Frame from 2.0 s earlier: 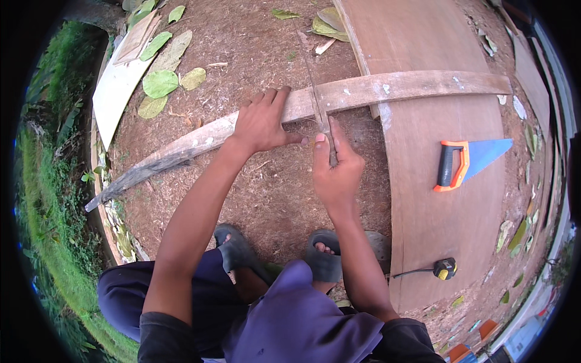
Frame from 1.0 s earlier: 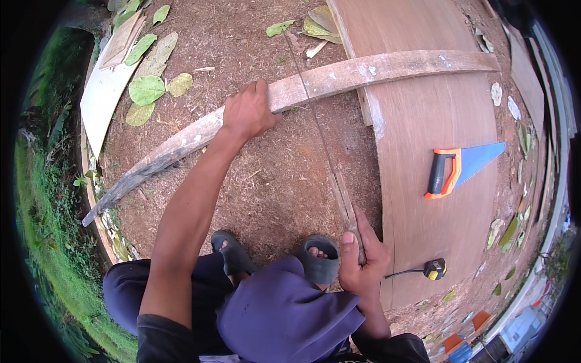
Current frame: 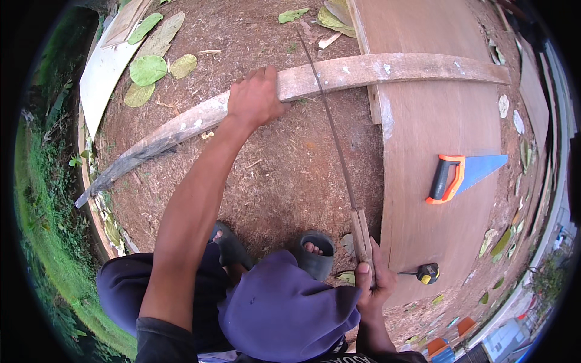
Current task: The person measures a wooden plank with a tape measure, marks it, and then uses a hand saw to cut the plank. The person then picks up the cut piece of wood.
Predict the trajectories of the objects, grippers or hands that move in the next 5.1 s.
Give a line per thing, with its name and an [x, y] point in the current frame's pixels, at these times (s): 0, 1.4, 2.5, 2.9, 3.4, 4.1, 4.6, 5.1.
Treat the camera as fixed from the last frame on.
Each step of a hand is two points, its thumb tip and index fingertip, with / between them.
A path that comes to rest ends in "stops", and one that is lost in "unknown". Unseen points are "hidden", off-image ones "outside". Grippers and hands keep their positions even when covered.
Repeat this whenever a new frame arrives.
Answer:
long wooden plank: [287, 84] [286, 81] [290, 74] [288, 74] [287, 72] [284, 67] [284, 60] [284, 61]
hand saw with wooden handle: [348, 186] [324, 91] [320, 89] [346, 185] [334, 143] [340, 172] [321, 98] [320, 93]
left hand: [285, 106]/[268, 82] [283, 104]/[266, 82] [280, 94]/[274, 67] [269, 90]/[270, 68] [268, 89]/[269, 67] [266, 82]/[274, 53] [272, 79]/[268, 66] [271, 79]/[269, 66]
right hand: [356, 229]/[365, 202] [339, 183]/[346, 161] [331, 147]/[340, 128] [352, 235]/[360, 209] [349, 212]/[356, 185] [347, 210]/[358, 182] [340, 184]/[349, 159] [337, 171]/[347, 147]

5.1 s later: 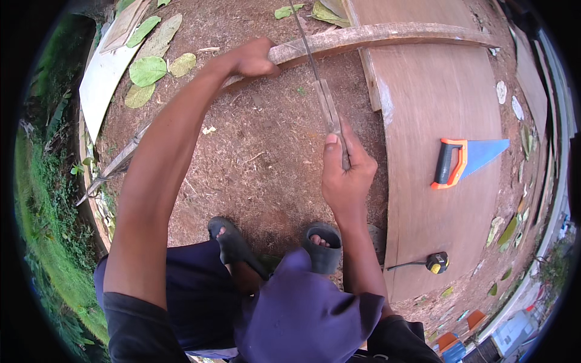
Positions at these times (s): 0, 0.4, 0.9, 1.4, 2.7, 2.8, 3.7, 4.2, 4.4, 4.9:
long wooden plank: [281, 54] [283, 60] [286, 66] [287, 63] [288, 73] [288, 73] [285, 62] stops
hand saw with wooden handle: [319, 79] [354, 165] [344, 155] [345, 166] [346, 174] [348, 182] [339, 153] [319, 75] [346, 168] [339, 154]
left hand: [270, 72]/[268, 60] [268, 75]/[268, 59] [266, 80]/[265, 61] [266, 79]/[266, 61] [268, 87]/[267, 68] [268, 88]/[267, 69] [270, 81]/[271, 53] [266, 83]/[264, 57] [267, 80]/[267, 52] [268, 76]/[265, 61]
right hand: [340, 155]/[348, 131] [376, 253]/[384, 228] [359, 231]/[369, 204] [359, 241]/[370, 216] [354, 208]/[359, 182] [358, 224]/[363, 197] [353, 219]/[362, 191] [338, 150]/[342, 129] [359, 220]/[367, 192] [353, 218]/[364, 190]

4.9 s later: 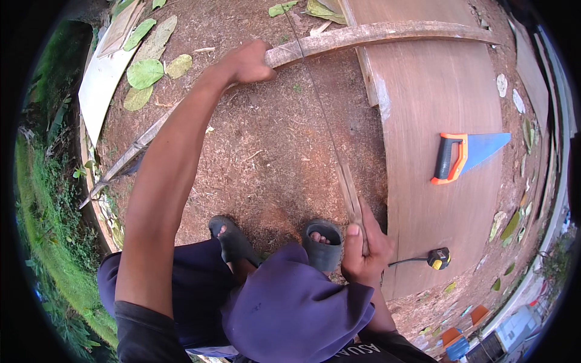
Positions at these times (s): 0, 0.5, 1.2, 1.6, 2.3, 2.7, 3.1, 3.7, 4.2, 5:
long wooden plank: [278, 56] [278, 54] [282, 64] [285, 69] [287, 73] [293, 95] [291, 93] [286, 77] stops
hand saw with wooden handle: [335, 151] [314, 79] [343, 177] [343, 170] [334, 141] [330, 138] [328, 133] [354, 180] [343, 147] [350, 171]
left hand: [264, 74]/[261, 60] [264, 74]/[263, 56] [261, 81]/[262, 65] [267, 86]/[265, 66] [272, 90]/[269, 68] [276, 112]/[276, 86] [289, 116]/[273, 87] [289, 97]/[264, 75] [287, 97]/[262, 76] [292, 103]/[266, 80]
right hand: [350, 215]/[361, 186] [339, 154]/[344, 130] [354, 230]/[362, 203] [355, 223]/[364, 197] [353, 201]/[358, 176] [341, 198]/[349, 172] [341, 195]/[350, 172] [370, 250]/[377, 222] [364, 217]/[372, 190] [363, 224]/[372, 196]

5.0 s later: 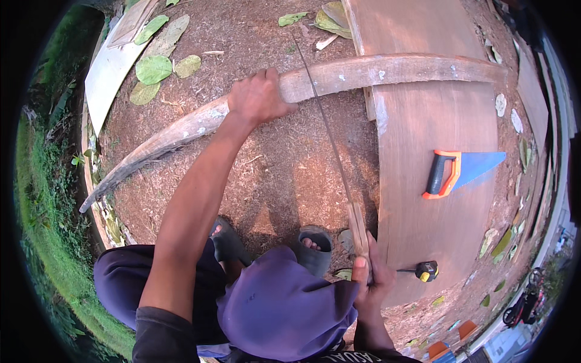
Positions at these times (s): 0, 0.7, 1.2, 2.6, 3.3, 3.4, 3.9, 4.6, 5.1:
long wooden plank: [289, 86] [288, 79] [289, 82] [293, 88] [293, 82] [293, 81] [288, 73] [284, 71] [285, 68]
hand saw with wooden handle: [344, 181] [332, 151] [340, 185] [318, 102] [317, 91] [315, 87] [306, 68] [302, 49] [333, 143]
left hand: [294, 112]/[270, 88] [287, 98]/[268, 87] [286, 100]/[271, 94] [288, 110]/[278, 99] [278, 98]/[279, 76] [279, 97]/[279, 76] [287, 91]/[276, 46] [284, 88]/[270, 64] [282, 86]/[268, 62]
right hand: [353, 232]/[363, 206] [346, 214]/[353, 190] [350, 234]/[359, 207] [335, 167]/[342, 150] [326, 153]/[333, 134] [326, 149]/[333, 131] [318, 120]/[326, 103] [316, 88]/[318, 81] [343, 215]/[350, 193]

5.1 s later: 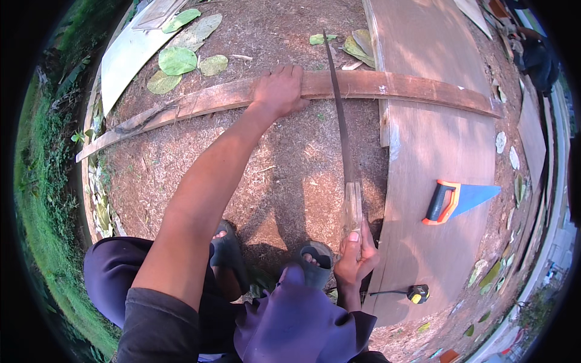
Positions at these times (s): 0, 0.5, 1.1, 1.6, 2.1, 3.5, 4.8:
long wooden plank: [310, 85] [308, 83] [307, 84] [306, 83] [307, 83] [307, 84] [303, 112]
hand saw with wooden handle: [349, 163] [341, 130] [342, 160] [345, 196] [339, 135] [341, 168] [407, 170]
left hand: [303, 103]/[294, 77] [302, 102]/[291, 77] [302, 102]/[292, 79] [302, 98]/[291, 74] [303, 99]/[293, 75] [302, 100]/[291, 75] [321, 142]/[304, 83]
right hand: [351, 232]/[359, 212] [342, 193]/[350, 172] [347, 216]/[358, 193] [346, 235]/[358, 214] [345, 191]/[354, 172] [344, 220]/[354, 199] [403, 252]/[411, 232]

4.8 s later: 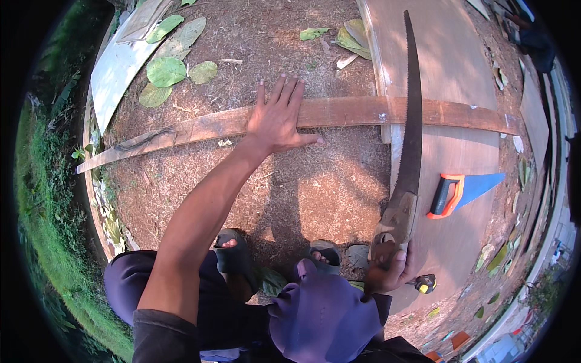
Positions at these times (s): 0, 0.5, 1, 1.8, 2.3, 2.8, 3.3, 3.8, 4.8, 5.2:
long wooden plank: [300, 113] [304, 111] [302, 99] [309, 86] [313, 66] [321, 79] [321, 82] [303, 57] [286, 57] [269, 62]
hand saw with wooden handle: [409, 168] [386, 177] [391, 188] [359, 182] [348, 221] [352, 215] [349, 133] [335, 128] [315, 96] [300, 127]
left hand: [321, 143]/[298, 83] [306, 132]/[294, 93] [289, 115]/[291, 92] [300, 106]/[297, 75] [302, 87]/[297, 59] [311, 100]/[308, 73] [306, 101]/[304, 75] [295, 82]/[288, 51] [278, 77]/[266, 51] [265, 84]/[252, 57]
right hand: [408, 251]/[415, 230] [390, 254]/[394, 229] [386, 267]/[396, 246] [359, 254]/[367, 234] [343, 282]/[361, 263] [350, 262]/[364, 241] [346, 203]/[359, 179] [338, 205]/[353, 180] [325, 204]/[337, 180] [310, 194]/[322, 169]

